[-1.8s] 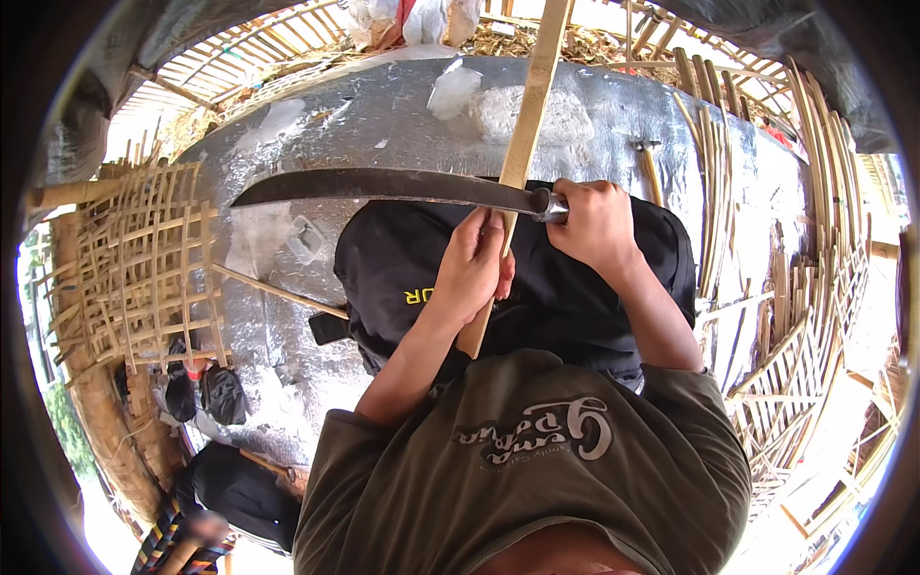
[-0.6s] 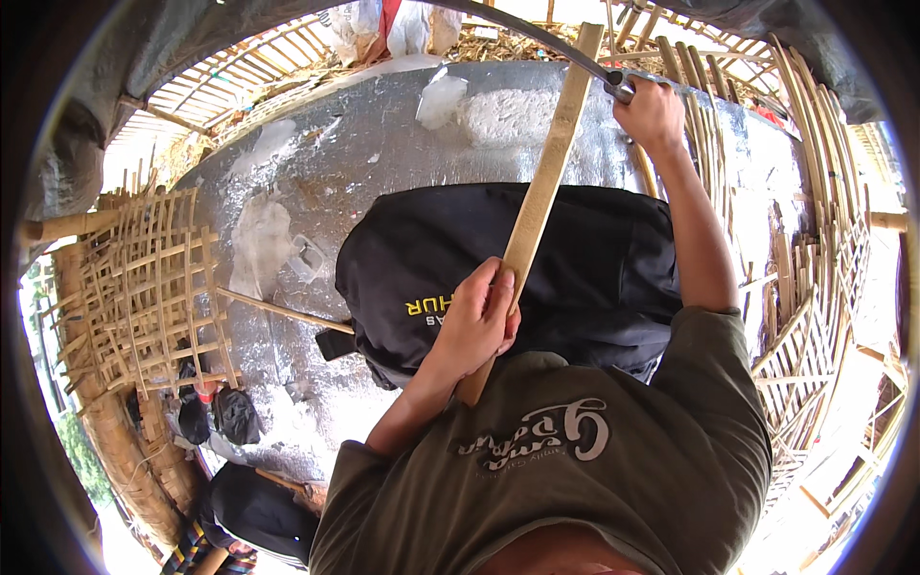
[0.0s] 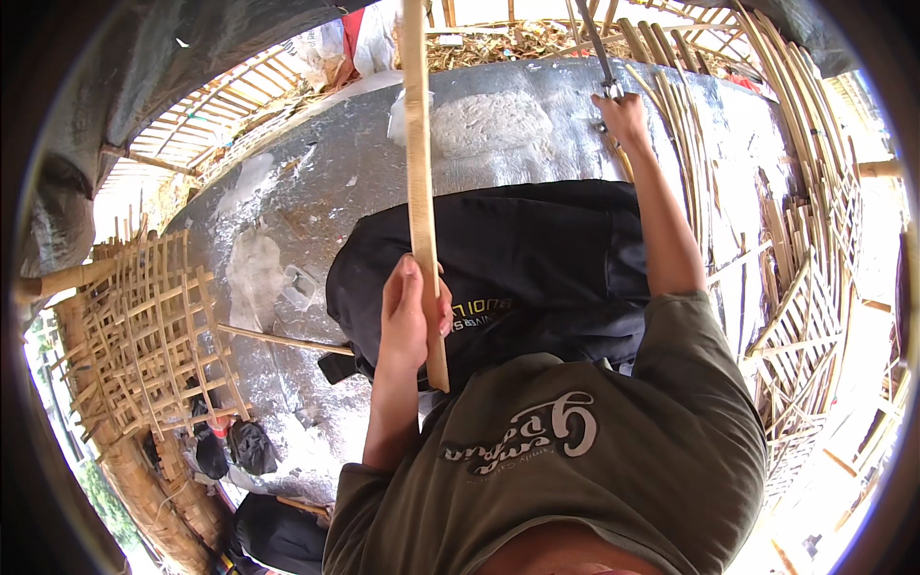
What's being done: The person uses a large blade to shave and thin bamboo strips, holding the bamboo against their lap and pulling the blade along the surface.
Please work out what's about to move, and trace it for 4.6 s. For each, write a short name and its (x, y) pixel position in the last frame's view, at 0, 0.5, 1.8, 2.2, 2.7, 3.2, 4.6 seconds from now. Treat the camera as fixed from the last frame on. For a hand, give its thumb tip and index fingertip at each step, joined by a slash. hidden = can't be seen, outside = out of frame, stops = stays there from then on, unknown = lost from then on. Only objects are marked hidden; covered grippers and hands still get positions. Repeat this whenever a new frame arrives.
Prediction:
machete: (591, 29) (559, 91) (535, 146) (525, 149) (515, 144) (633, 88) (399, 227)
wide flat bamboo strip: (420, 187) (406, 184) (400, 200) (401, 199) (413, 263) (410, 243) (486, 232)
left hand: (406, 257)/(438, 269) (420, 217)/(435, 207) (423, 214)/(429, 204) (427, 219)/(424, 205) (415, 272)/(401, 252) (399, 248)/(397, 278) (477, 235)/(479, 259)
right hand: (594, 98)/(610, 115) (541, 178)/(556, 196) (551, 242)/(508, 242) (542, 258)/(502, 249) (569, 255)/(524, 261) (614, 171)/(600, 156) (535, 217)/(526, 193)

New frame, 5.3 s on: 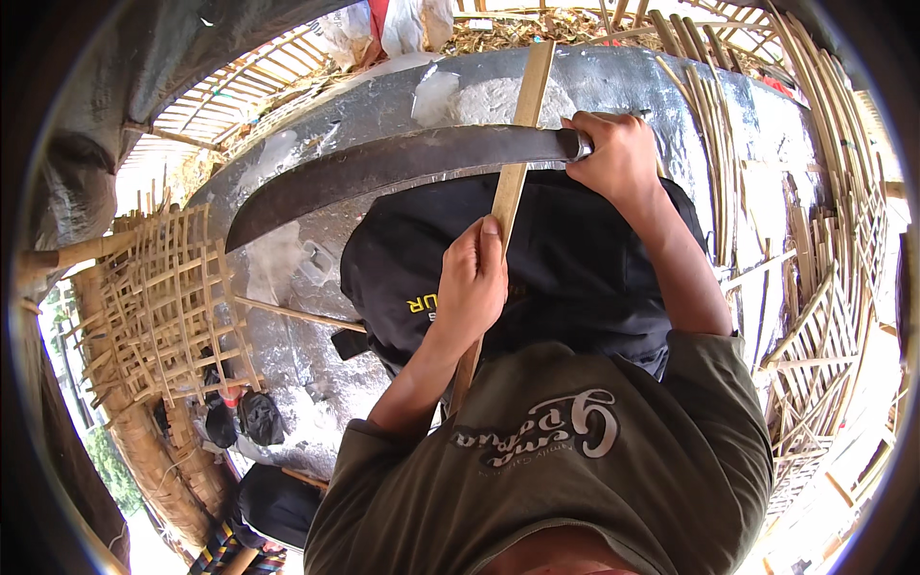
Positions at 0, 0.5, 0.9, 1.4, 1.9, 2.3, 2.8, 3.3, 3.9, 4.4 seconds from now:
machete: (431, 151) (413, 95) (417, 20) (538, 49) (384, 81) (430, 8) (579, 64) (394, 162) (415, 159) (417, 158)
wide flat bamboo strip: (503, 213) (465, 178) (455, 138) (408, 142) (438, 148) (449, 169) (411, 160) (453, 184) (471, 190) (469, 193)
left hand: (492, 221)/(505, 249) (457, 180)/(470, 209) (433, 141)/(447, 159) (396, 135)/(408, 162) (426, 147)/(433, 166) (437, 169)/(444, 187) (399, 162)/(410, 180) (442, 185)/(449, 196) (453, 185)/(466, 217) (452, 185)/(464, 220)
right hand: (580, 152)/(569, 126) (539, 92)/(528, 72) (516, 40)/(527, 36) (523, 55)/(536, 59) (507, 90)/(504, 79) (522, 44)/(531, 39) (566, 69)/(579, 77) (534, 161)/(531, 149) (572, 145)/(563, 120) (563, 131)/(567, 113)

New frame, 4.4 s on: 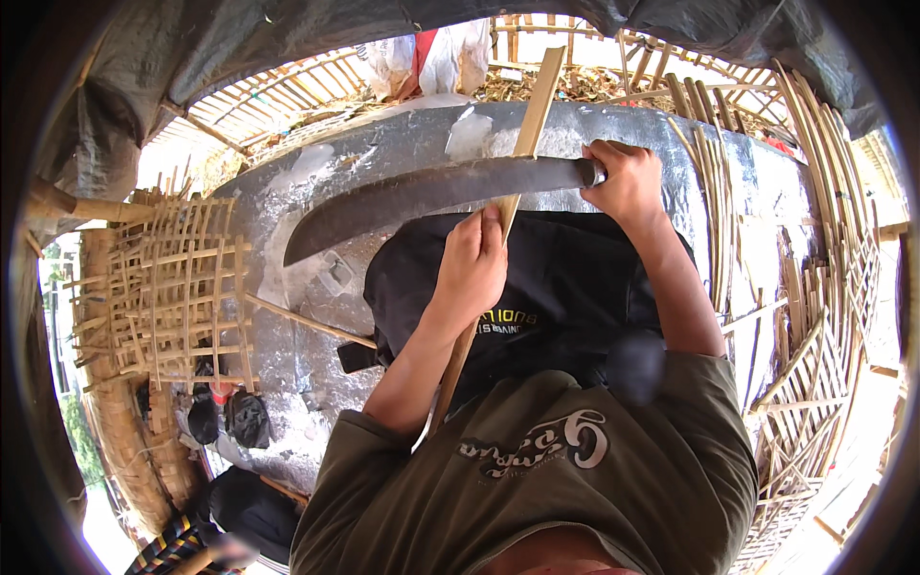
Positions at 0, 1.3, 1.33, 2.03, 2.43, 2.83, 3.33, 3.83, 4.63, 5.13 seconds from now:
machete: (460, 183) (475, 130) (472, 132) (610, 75) (478, 162) (504, 114) (650, 116) (698, 123) (787, 368) (748, 439)
wide flat bamboo strip: (506, 216) (513, 218) (514, 219) (492, 226) (510, 227) (520, 257) (502, 257) (464, 237) (485, 211) (520, 225)
left hand: (494, 207)/(499, 240) (502, 206)/(510, 242) (502, 207)/(511, 244) (486, 220)/(499, 249) (500, 226)/(503, 242) (510, 255)/(510, 266) (492, 251)/(496, 276) (453, 232)/(466, 267) (498, 240)/(470, 252) (530, 257)/(497, 261)
right hand: (586, 176)/(591, 160) (595, 189)/(591, 177) (594, 189)/(590, 177) (631, 127)/(641, 125) (589, 194)/(589, 186) (612, 169)/(609, 158) (651, 147)/(666, 154) (681, 155)/(683, 167) (759, 392)/(761, 400) (708, 468)/(708, 478)

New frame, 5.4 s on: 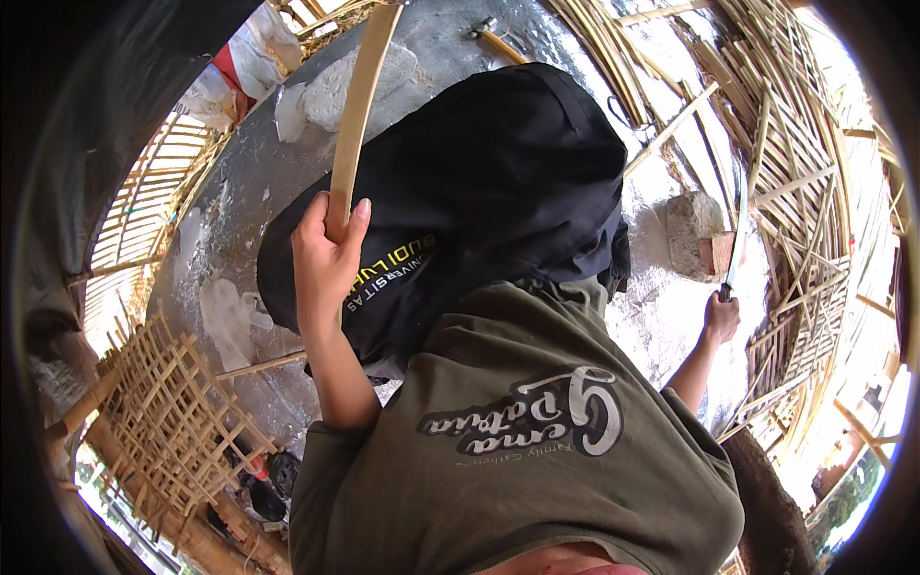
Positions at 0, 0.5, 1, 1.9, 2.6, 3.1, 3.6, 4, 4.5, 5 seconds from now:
machete: (737, 244) (735, 239) (728, 233) (728, 228) (728, 228) hidden hidden hidden hidden hidden
wide flat bamboo strip: (342, 184) (350, 204) (356, 208) (372, 193) (334, 166) (337, 61) (335, 93) (332, 96) (346, 95) (333, 89)
left hand: (368, 199)/(344, 225) (376, 199)/(348, 227) (381, 198)/(350, 224) (395, 192)/(362, 211) (410, 139)/(399, 112) (278, 118)/(242, 112) (259, 141)/(237, 141) (264, 154)/(252, 160) (288, 156)/(285, 169) (289, 151)/(285, 159)
right hand: (716, 292)/(723, 301) (717, 286)/(728, 295) (717, 284)/(727, 291) (721, 283)/(750, 282) (481, 92)/(463, 59) (446, 31)/(443, 28) (442, 55)/(436, 51) (437, 58)/(425, 37) (450, 62)/(432, 25) (433, 51)/(437, 44)

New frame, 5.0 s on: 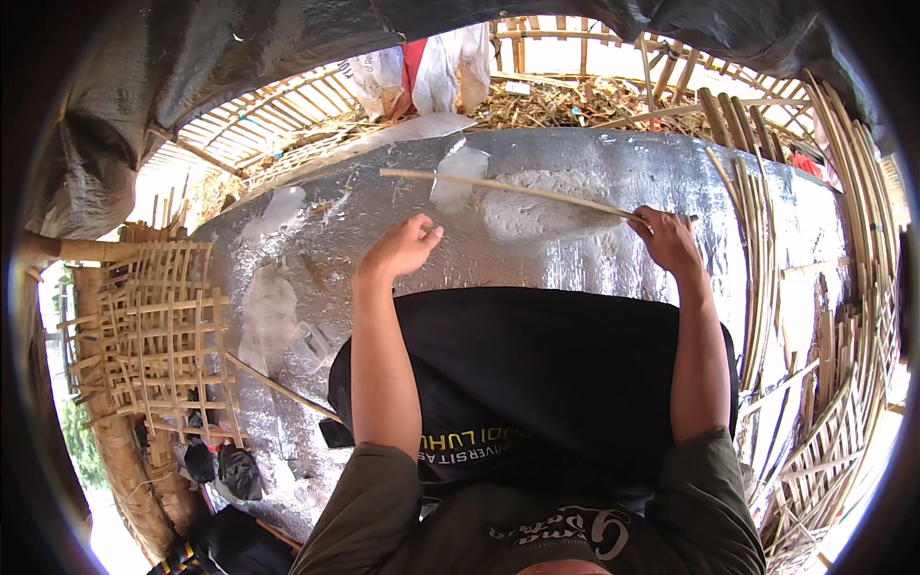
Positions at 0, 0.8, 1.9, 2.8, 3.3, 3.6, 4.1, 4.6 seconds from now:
wide flat bamboo strip: (517, 188) (648, 94) (627, 123) (664, 108) (663, 115) (647, 120) (655, 133) (655, 131)
right hand: (635, 223)/(640, 216) (670, 183)/(673, 182) (660, 196)/(666, 187) (677, 187)/(684, 171) (675, 193)/(683, 180) (676, 191)/(665, 189) (689, 187)/(654, 173) (692, 191)/(655, 172)

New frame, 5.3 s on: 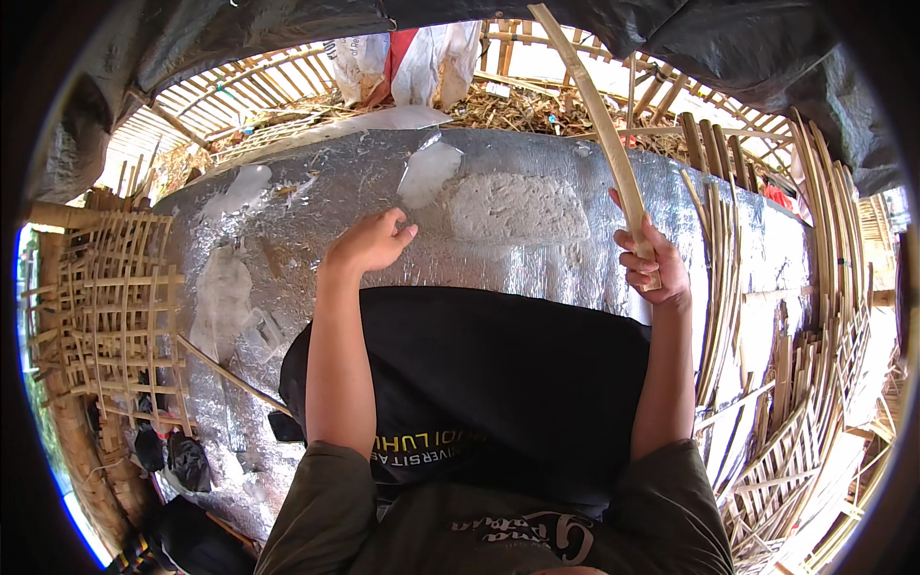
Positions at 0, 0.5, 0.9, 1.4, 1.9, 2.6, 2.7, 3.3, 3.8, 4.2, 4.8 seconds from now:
wide flat bamboo strip: (608, 137) (493, 210) (485, 245) (445, 210) stops
bundle of thin bamboo strips: (722, 280) (722, 280) (722, 280) (722, 280) (722, 280) (722, 280) (729, 294) (727, 295) (729, 303) (727, 305) (725, 286)
left hand: (413, 229)/(397, 220) (410, 209)/(394, 175) (426, 241)/(435, 194) (413, 225)/(402, 216) (413, 225)/(398, 220) (420, 224)/(400, 220) (420, 224)/(400, 221) (419, 224)/(400, 221) (422, 224)/(401, 220) (421, 224)/(402, 219) (428, 228)/(408, 220)
right hand: (651, 216)/(617, 198) (594, 259)/(566, 267) (581, 285)/(559, 293) (623, 218)/(633, 217) (684, 261)/(679, 249) (713, 332)/(720, 327) (716, 334)/(724, 324) (709, 335)/(718, 332) (716, 334)/(722, 329) (706, 333)/(708, 329) (709, 325)/(710, 320)

